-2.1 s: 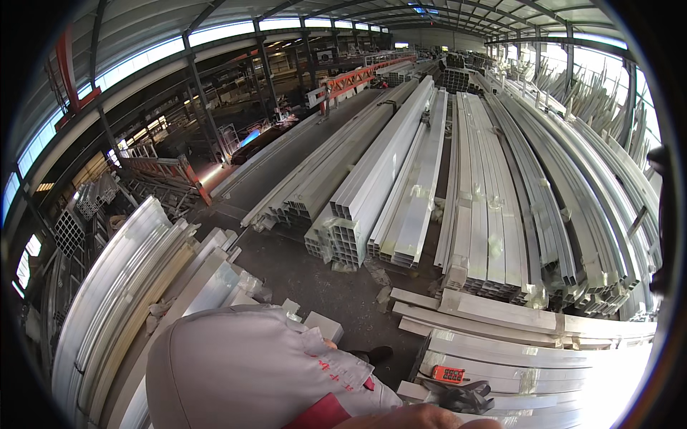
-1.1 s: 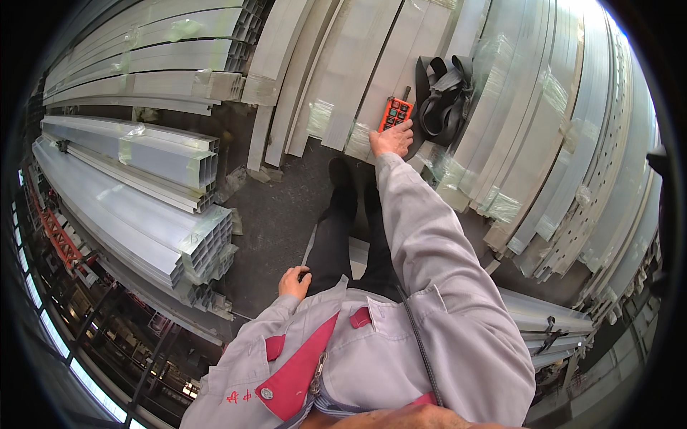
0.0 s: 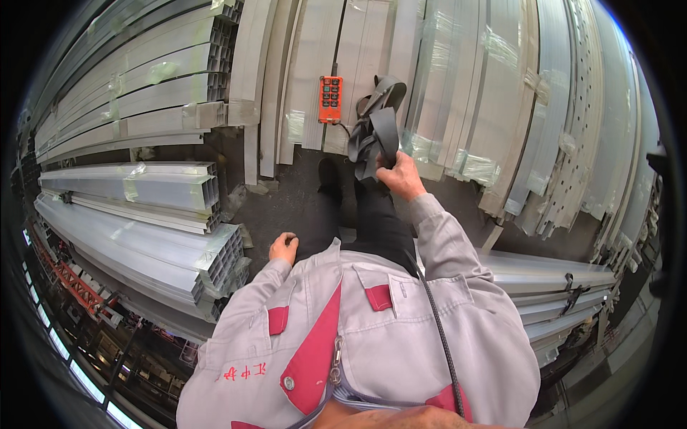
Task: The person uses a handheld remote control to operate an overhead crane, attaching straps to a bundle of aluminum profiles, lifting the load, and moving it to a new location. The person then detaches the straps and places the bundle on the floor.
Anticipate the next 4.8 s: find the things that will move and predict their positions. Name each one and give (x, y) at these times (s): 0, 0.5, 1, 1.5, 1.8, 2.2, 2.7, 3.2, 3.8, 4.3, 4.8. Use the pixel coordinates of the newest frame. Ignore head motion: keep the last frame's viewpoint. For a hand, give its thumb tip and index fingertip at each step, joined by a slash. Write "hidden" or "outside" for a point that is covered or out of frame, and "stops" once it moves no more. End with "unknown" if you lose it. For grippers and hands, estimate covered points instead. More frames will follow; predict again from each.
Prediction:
dark gray lifting strap: (377, 129) (442, 295) (388, 384) (403, 296) (362, 294) (390, 268) (351, 260) (356, 267) (380, 256) (412, 257) (452, 237)
left hand: (295, 239)/(293, 236) (365, 251)/(395, 215) (352, 267)/(356, 260) (326, 231)/(330, 220) (318, 252)/(332, 228) (284, 207)/(304, 171) (275, 230)/(284, 201) (254, 208)/(263, 195) (260, 212)/(261, 192) (286, 249)/(280, 231) (319, 244)/(320, 229)
right hand: (382, 169)/(382, 162) (405, 383)/(424, 364) outside (422, 363)/(431, 342) (387, 346)/(389, 320) (356, 349)/(358, 329) (363, 328)/(366, 316) (378, 326)/(380, 316) (392, 314)/(403, 303) (420, 305)/(414, 304) (474, 269)/(474, 260)

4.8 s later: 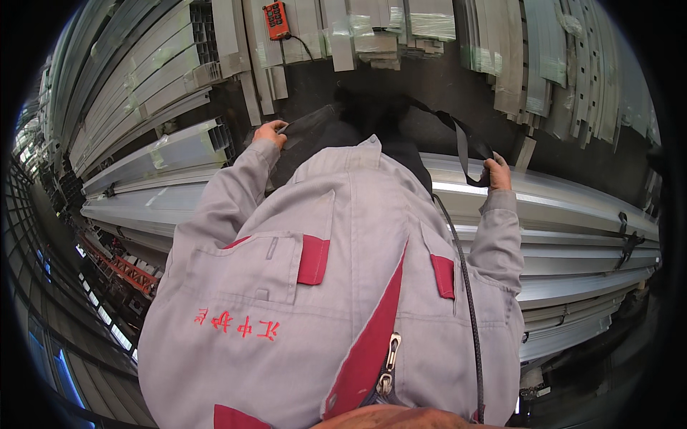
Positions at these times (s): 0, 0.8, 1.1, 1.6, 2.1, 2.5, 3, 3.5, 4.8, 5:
dark gray lifting strap: (440, 117) (470, 54) (466, 47) (469, 24) (463, 12) (464, 8) (475, 21) (464, 37) (434, 47) (436, 52)
left hand: (282, 139)/(284, 126) (329, 93)/(325, 88) (332, 88)/(330, 86) (347, 71)/(345, 71) (319, 8)/(316, 7) (321, 41)/(320, 40) (342, 117)/(337, 117) (354, 85)/(344, 79) (396, 66)/(400, 68) (393, 67)/(395, 67)
right hand: (485, 161)/(485, 153) (505, 66)/(509, 58) (502, 52)/(505, 45) (503, 27)/(504, 20) (503, 28)/(500, 18) (500, 19)/(496, 13) (506, 27)/(505, 25) (491, 19)/(486, 14) (457, 34)/(464, 30) (469, 47)/(471, 45)

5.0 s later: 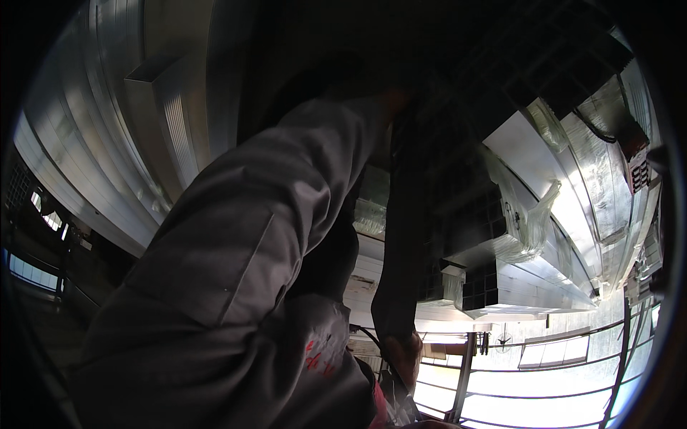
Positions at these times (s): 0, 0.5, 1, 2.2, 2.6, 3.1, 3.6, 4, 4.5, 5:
dark gray lifting strap: (405, 236) (402, 226) (399, 233) (432, 322) (427, 322) (407, 336) (413, 331) (409, 339) (400, 333) (390, 329)
left hand: (412, 90)/(407, 87) (430, 66)/(428, 65) (441, 68)/(443, 70) (418, 323)/(456, 321) (446, 326)/(453, 320) (540, 342)/(561, 312) (603, 327)/(605, 317) unknown
right hand: (388, 339)/(391, 334) (379, 324)/(383, 319) (382, 325)/(381, 322) (448, 333)/(438, 342) (449, 322)/(448, 304) (409, 316)/(416, 312) (385, 293)/(397, 287) (379, 285)/(387, 280) (368, 288)/(378, 283) (367, 286)/(375, 279)

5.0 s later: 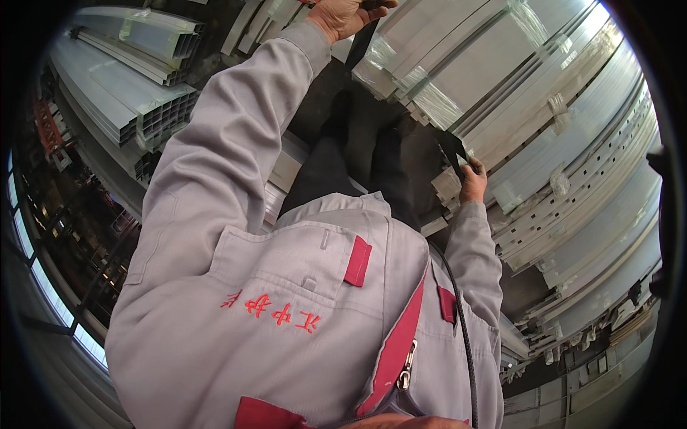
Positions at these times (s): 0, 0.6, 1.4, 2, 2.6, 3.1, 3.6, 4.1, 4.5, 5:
orange crane remote control: outside outside outside outside outside outside (460, 18) (482, 312) (441, 323) (357, 296)
dark gray lifting strap: (452, 150) (360, 34) (429, 75) (390, 66) (385, 75) (388, 77) (390, 78) (438, 101) (441, 96) (445, 91)
left hand: outside outside (427, 85)/(427, 74) (438, 106)/(433, 89) (455, 112)/(453, 95) (443, 119)/(446, 103) (437, 119)/(440, 104) (433, 96)/(432, 81) (434, 85)/(432, 70) (440, 87)/(439, 73)
right hand: (464, 165)/(469, 157) (479, 150)/(485, 145) (443, 116)/(446, 104) (446, 102)/(450, 89) (359, 6)/outside outside (415, 38)/(455, 27) (465, 305)/(481, 291) (428, 328)/(450, 307) (363, 298)/(374, 285)

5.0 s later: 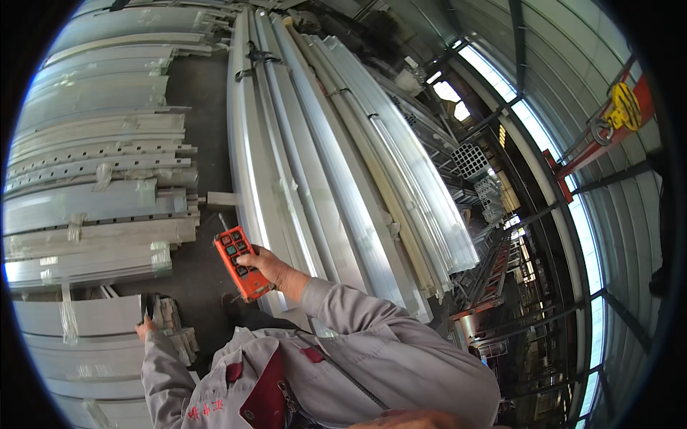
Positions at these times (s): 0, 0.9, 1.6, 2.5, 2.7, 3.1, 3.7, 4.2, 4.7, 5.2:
orange crane remote control: (243, 264) (321, 275) (313, 249) (286, 221) (283, 212) (276, 190) (248, 189) (250, 200) (281, 266) (316, 275)
left hand: (146, 315)/(142, 322) (144, 305)/(140, 313) (146, 309)/(138, 316) (149, 308)/(141, 314) (148, 309)/(140, 315) (148, 308)/(141, 317) (148, 318)/(142, 326) (146, 321)/(140, 328) (148, 319)/(143, 326) (141, 332)/(136, 339)
right hand: (241, 258)/(235, 254) (318, 269)/(315, 271) (311, 242)/(307, 241) (282, 215)/(277, 212) (281, 207)/(275, 202) (277, 182)/(268, 180) (260, 173)/(244, 179) (256, 181)/(244, 189) (279, 249)/(271, 253) (318, 261)/(313, 267)

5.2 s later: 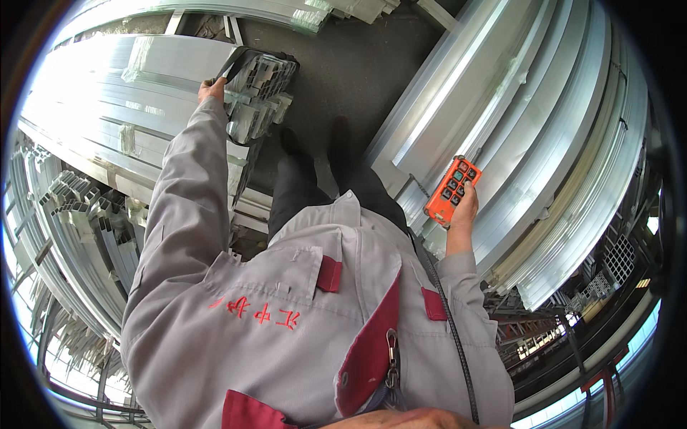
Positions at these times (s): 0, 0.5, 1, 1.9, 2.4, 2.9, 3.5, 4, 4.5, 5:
orange crane remote control: (452, 191) (455, 153) (362, 73) (336, 60) (329, 47) (333, 46) (340, 45) (343, 48) (348, 47) (349, 50)
dark gray lifting strap: (236, 62) (235, 63) (238, 69) (221, 68) stops
left hand: (223, 79)/(215, 82) (224, 81)/(216, 84) (226, 85)/(217, 90) (215, 83)/(203, 88) (207, 85)/(197, 93) (206, 86)/(198, 93) (215, 84)/(203, 90) (214, 83)/(203, 88) stops
right hand: (470, 182)/(460, 179) (472, 143)/(460, 138) (355, 61)/(356, 66) (328, 51)/(327, 55) (326, 39)/(322, 43) (329, 38)/(323, 42) (334, 36)/(330, 41) (335, 37)/(333, 41) (340, 36)/(336, 41) (341, 38)/(336, 43)

